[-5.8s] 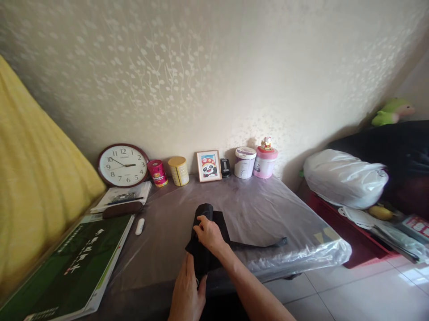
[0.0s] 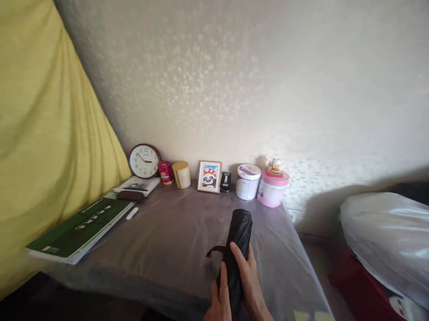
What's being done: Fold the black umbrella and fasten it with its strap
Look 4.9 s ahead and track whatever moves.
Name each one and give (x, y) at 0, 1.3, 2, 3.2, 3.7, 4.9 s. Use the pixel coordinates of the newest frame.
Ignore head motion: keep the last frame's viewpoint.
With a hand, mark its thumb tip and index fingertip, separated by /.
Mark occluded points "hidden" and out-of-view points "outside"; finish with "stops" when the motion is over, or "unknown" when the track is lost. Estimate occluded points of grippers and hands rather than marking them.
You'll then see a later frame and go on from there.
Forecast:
black folding umbrella: (236, 254) (277, 282) (266, 273) (269, 281) (269, 277) (270, 289)
left hand: (223, 306)/(221, 270) outside/(258, 279) outside/(255, 277) outside/(263, 280) outside/(265, 288) outside/(254, 291)
right hand: (235, 248)/(238, 238) (277, 270)/(271, 265) (262, 265)/(264, 251) (274, 281)/(272, 280) (263, 275)/(258, 275) (274, 283)/(266, 287)

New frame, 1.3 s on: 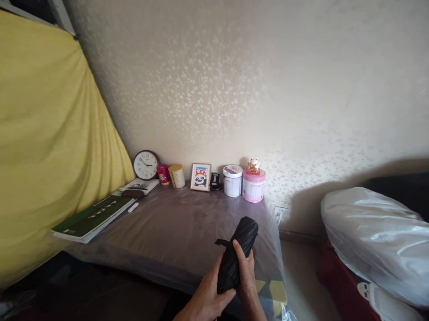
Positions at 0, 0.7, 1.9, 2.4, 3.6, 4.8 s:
black folding umbrella: (237, 252) (233, 248) (232, 252) (235, 252) (232, 258) (225, 251)
left hand: (228, 293)/(222, 250) (212, 289)/(224, 252) (222, 287)/(229, 254) (221, 287)/(231, 260) (210, 297)/(220, 262) (197, 267)/(205, 238)
right hand: (236, 242)/(238, 243) (229, 242)/(234, 233) (232, 249)/(233, 251) (231, 252)/(227, 252) (234, 253)/(228, 255) (265, 258)/(263, 256)

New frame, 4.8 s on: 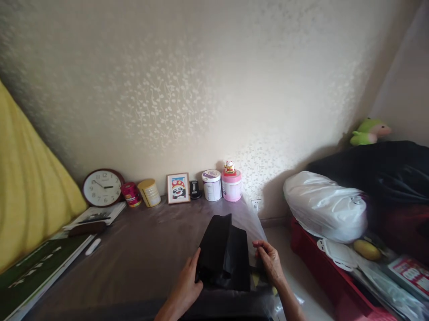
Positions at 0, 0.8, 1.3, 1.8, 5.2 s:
black folding umbrella: (221, 253) (216, 241) (216, 242) (216, 243) (231, 250)
left hand: (197, 281)/(199, 247) (208, 268)/(203, 262) unknown

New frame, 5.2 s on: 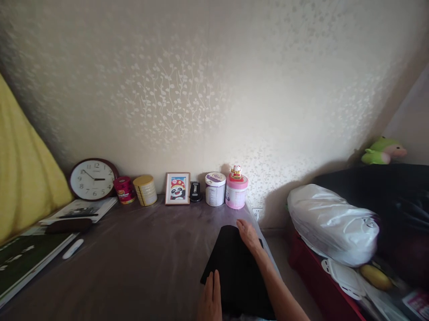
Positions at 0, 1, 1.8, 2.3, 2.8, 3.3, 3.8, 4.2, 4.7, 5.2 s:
black folding umbrella: (233, 267) (229, 269) (231, 267) (232, 266) (230, 267) (231, 268) (229, 266) stops
left hand: (218, 309)/(217, 273) outside/(214, 272) (217, 314)/(217, 282) (212, 297)/(222, 272) (212, 294)/(219, 271) (213, 316)/(218, 269) (214, 320)/(217, 269) (217, 317)/(215, 273) (213, 310)/(209, 280) (215, 319)/(219, 270)
right hand: (239, 223)/(236, 223) (236, 242)/(231, 240) (214, 251)/(210, 253) (213, 259)/(207, 263) (218, 230)/(216, 237) (261, 236)/(259, 236) unknown

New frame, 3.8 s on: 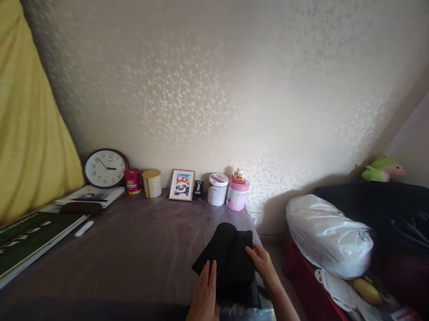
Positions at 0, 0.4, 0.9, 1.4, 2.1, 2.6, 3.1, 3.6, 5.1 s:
black folding umbrella: (225, 260) (222, 261) (221, 261) (224, 258) (221, 261) (224, 262) (224, 261) (224, 260) (218, 256)
left hand: (208, 308)/(214, 263) (211, 306)/(212, 266) (207, 300)/(205, 272) (209, 305)/(216, 263) (208, 297)/(215, 261) (209, 303)/(214, 259) (207, 299)/(211, 258) (207, 304)/(211, 260) (203, 293)/(214, 261)

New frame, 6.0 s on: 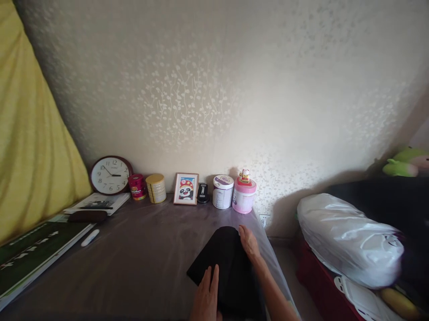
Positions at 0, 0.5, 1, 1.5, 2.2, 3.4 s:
left hand: (210, 319)/(216, 267) (211, 313)/(215, 266) (211, 313)/(214, 267) (212, 316)/(215, 268) (208, 315)/(207, 282) (203, 306)/(211, 266)
right hand: (240, 228)/(237, 226) (258, 250)/(256, 256) (255, 246)/(256, 257) (234, 230)/(232, 237) (218, 233)/(217, 230) (226, 238)/(219, 235)

